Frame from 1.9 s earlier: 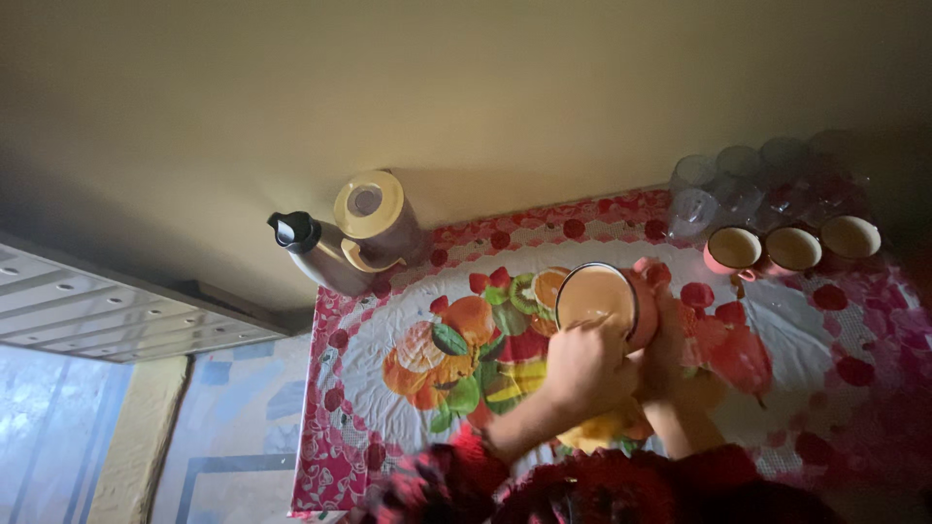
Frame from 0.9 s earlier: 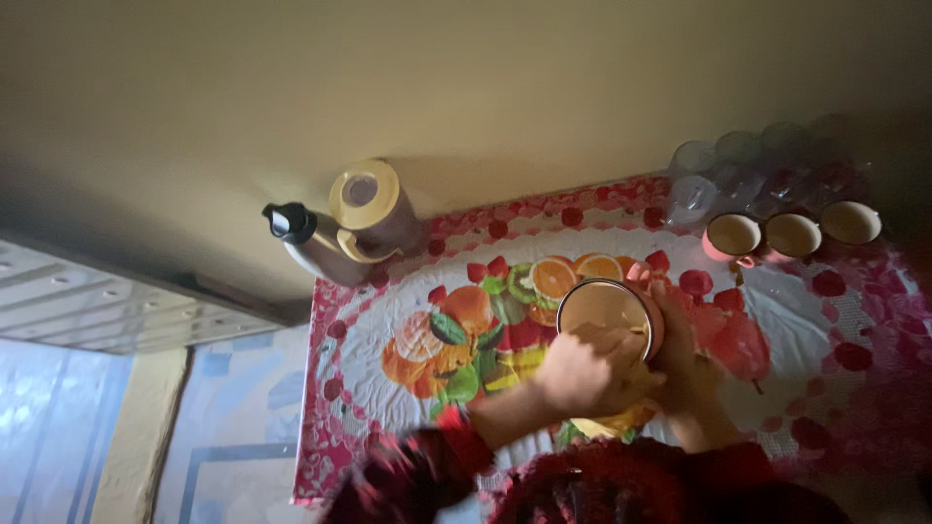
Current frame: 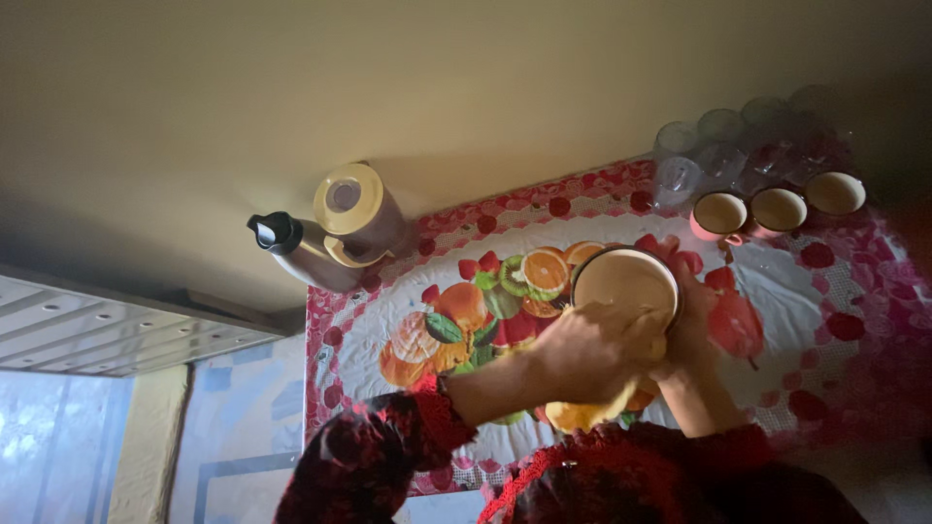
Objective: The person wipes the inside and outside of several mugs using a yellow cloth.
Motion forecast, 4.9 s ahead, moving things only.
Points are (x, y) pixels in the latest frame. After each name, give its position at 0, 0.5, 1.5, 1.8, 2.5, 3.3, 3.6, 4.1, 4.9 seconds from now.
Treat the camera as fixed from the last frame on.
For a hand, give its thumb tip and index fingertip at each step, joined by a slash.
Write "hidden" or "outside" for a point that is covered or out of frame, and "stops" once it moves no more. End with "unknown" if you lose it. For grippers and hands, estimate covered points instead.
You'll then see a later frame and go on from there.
pink mug with dark rim: (625, 290) (627, 304) (634, 335) (667, 309) (629, 338) (640, 323) (641, 310) (616, 296) (609, 312)
yellow cloth: (600, 403) (600, 398) (602, 409) (640, 361) (604, 402) (616, 398) (616, 382) (653, 299) (580, 356)
left hand: (643, 368)/(652, 328) (625, 367)/(637, 345) (624, 401)/(642, 378) (658, 349)/(660, 287) (646, 372)/(652, 365) (661, 383)/(663, 357) (640, 349)/(649, 317) (657, 316)/(660, 293) (606, 317)/(624, 301)
right hand: (686, 262)/(659, 239) (713, 272)/(653, 251) (682, 279)/(613, 279) (717, 277)/(651, 265) (674, 292)/(623, 293) (702, 276)/(632, 273) (705, 272)/(632, 254) (683, 289)/(643, 265) (659, 269)/(598, 269)

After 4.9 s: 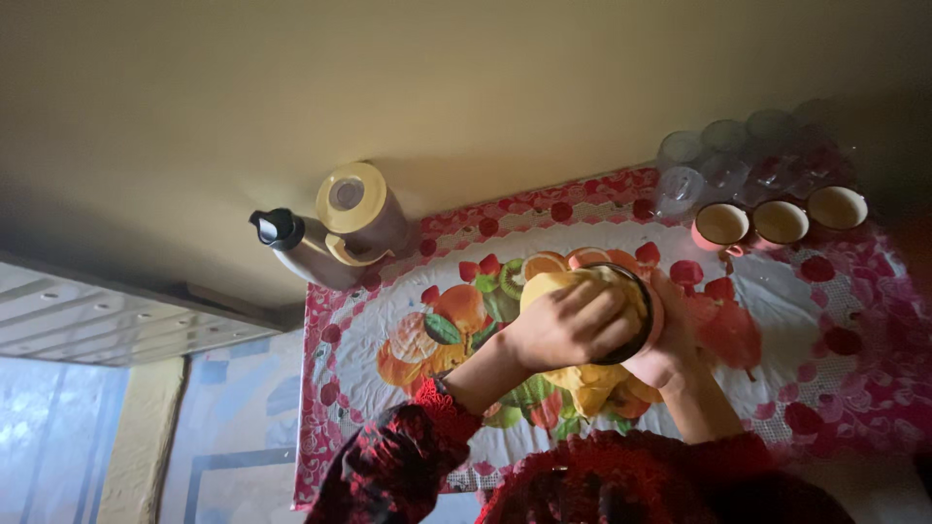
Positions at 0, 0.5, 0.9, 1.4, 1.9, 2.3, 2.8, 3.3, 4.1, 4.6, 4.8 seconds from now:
pink mug with dark rim: (612, 311) (603, 328) (646, 302) (628, 347) (631, 348) (621, 358) (618, 344) (609, 356) (614, 355) (602, 344) (609, 333)
yellow cloth: (585, 357) (568, 380) (622, 368) (593, 412) (603, 419) (597, 423) (611, 420) (597, 423) (593, 373) (596, 395) (605, 378)
left hand: (612, 317)/(631, 302) (606, 349)/(601, 330) (630, 305)/(637, 289) (644, 382)/(649, 364) (642, 389)/(652, 367) (643, 386)/(624, 384) (636, 348)/(633, 327) (631, 377)/(624, 376) (587, 325)/(577, 315) (621, 384)/(635, 362) (580, 332)/(578, 318)
right hand: (662, 269)/(601, 268) (642, 275)/(575, 282) (687, 259)/(617, 254) (671, 291)/(604, 293) (678, 298)/(613, 297) (666, 309)/(605, 310) (667, 314)/(605, 295) (660, 326)/(611, 316) (653, 317)/(602, 310) (652, 312)/(594, 304) (649, 306)/(594, 302)

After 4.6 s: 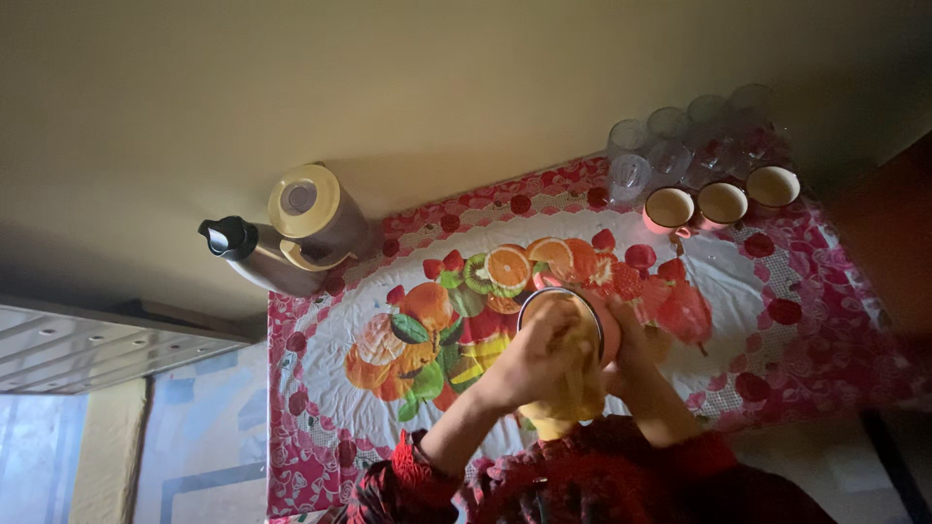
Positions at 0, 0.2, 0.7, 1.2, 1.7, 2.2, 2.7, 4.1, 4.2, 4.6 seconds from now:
pink mug with dark rim: (569, 329) (576, 318) (563, 338) (560, 347) (562, 355) (557, 348) (553, 356) (613, 352) (621, 350) (624, 350)
yellow cloth: (566, 378) (573, 361) (571, 393) (562, 378) (562, 398) (536, 378) (556, 407) (591, 392) stops
left hand: (589, 365)/(600, 342) (545, 318)/(544, 305) (584, 359)/(585, 354) (541, 376)/(561, 360) (563, 383)/(577, 370) (536, 361)/(544, 342) (567, 382)/(573, 363) (622, 364)/(632, 348) (621, 351)/(631, 339) (637, 369)/(645, 357)
right hand: (614, 293)/(559, 290) (612, 288)/(559, 288) (615, 295)/(550, 290) (585, 299)/(540, 314) (594, 311)/(545, 323) (594, 308)/(547, 308) (581, 314)/(547, 319) (656, 328)/(620, 317) (669, 326)/(638, 311) (672, 329)/(636, 314)

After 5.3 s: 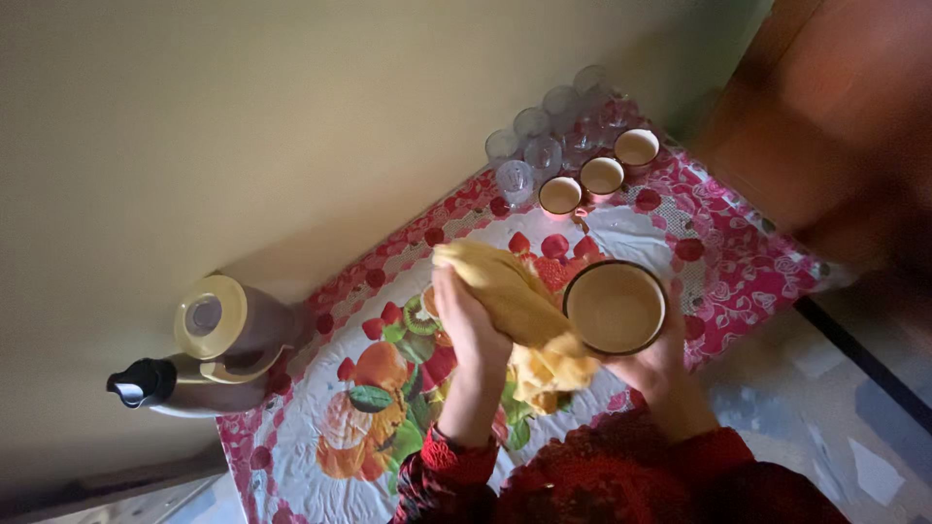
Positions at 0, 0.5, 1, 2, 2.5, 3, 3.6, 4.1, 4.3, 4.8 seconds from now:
pink mug with dark rim: (616, 307) (622, 325) (601, 331) (588, 323) (564, 342) (571, 317) (587, 317) (584, 320) (587, 320) (591, 314)
yellow cloth: (521, 320) (583, 304) (556, 314) (542, 315) (567, 398) (577, 372) (575, 366) (574, 351) (581, 350) (585, 349)
left hand: (445, 272)/(466, 256) (632, 333)/(638, 303) (614, 353)/(622, 348) (579, 355)/(610, 329) (585, 347)/(573, 341) (592, 355)/(589, 331) (588, 355)/(594, 313) (566, 379)/(594, 357) (595, 370)/(600, 356) (611, 353)/(615, 349)
right hand: (680, 281)/(616, 275) (659, 280)/(621, 283) (642, 292)/(603, 270) (624, 281)/(578, 289) (599, 300)/(557, 311) (622, 287)/(568, 295) (631, 276)/(570, 282) (628, 269)/(575, 272) (633, 273)/(573, 275) (634, 271)/(584, 278)

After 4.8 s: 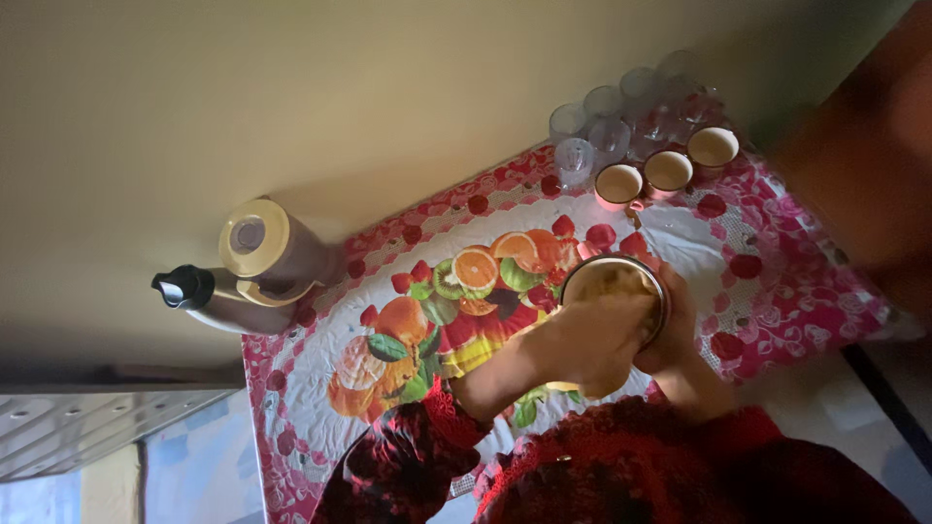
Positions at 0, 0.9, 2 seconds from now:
pink mug with dark rim: (616, 303) (618, 303) (633, 275)
yellow cloth: (604, 335) (618, 312) (591, 267)
left hand: (631, 343)/(636, 340) (647, 329)/(647, 315) (577, 277)/(576, 235)
right hand: (670, 266)/(615, 265) (673, 268)/(619, 268) (708, 259)/(630, 234)

